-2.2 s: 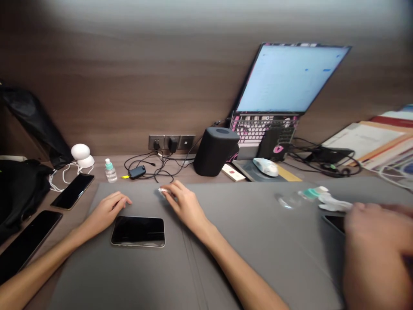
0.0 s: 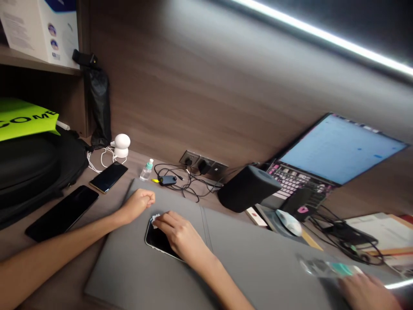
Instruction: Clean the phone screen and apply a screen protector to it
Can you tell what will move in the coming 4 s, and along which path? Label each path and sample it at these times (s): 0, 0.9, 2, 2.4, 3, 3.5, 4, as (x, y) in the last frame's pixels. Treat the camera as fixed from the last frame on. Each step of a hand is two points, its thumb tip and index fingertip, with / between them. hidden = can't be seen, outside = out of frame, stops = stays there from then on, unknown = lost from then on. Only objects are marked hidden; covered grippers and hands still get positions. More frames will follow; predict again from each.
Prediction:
black smartphone with silver edge: (163, 239) (163, 239) (163, 239) (163, 239) (162, 232) (175, 208) (167, 227)
small white cleaning wipe: (155, 221) (193, 224) (177, 213) (187, 206) (196, 202) (211, 197) (211, 199)
left hand: (150, 201)/(146, 203) (153, 203)/(150, 206) (148, 197)/(146, 202) (164, 221)/(174, 208) (151, 237)/(166, 212) (181, 184)/(185, 193) (197, 214)/(186, 221)
right hand: (163, 227)/(151, 224) (207, 233)/(193, 227) (188, 218)/(174, 215) (197, 213)/(186, 209) (202, 205)/(195, 203) (216, 201)/(207, 197) (217, 203)/(209, 199)

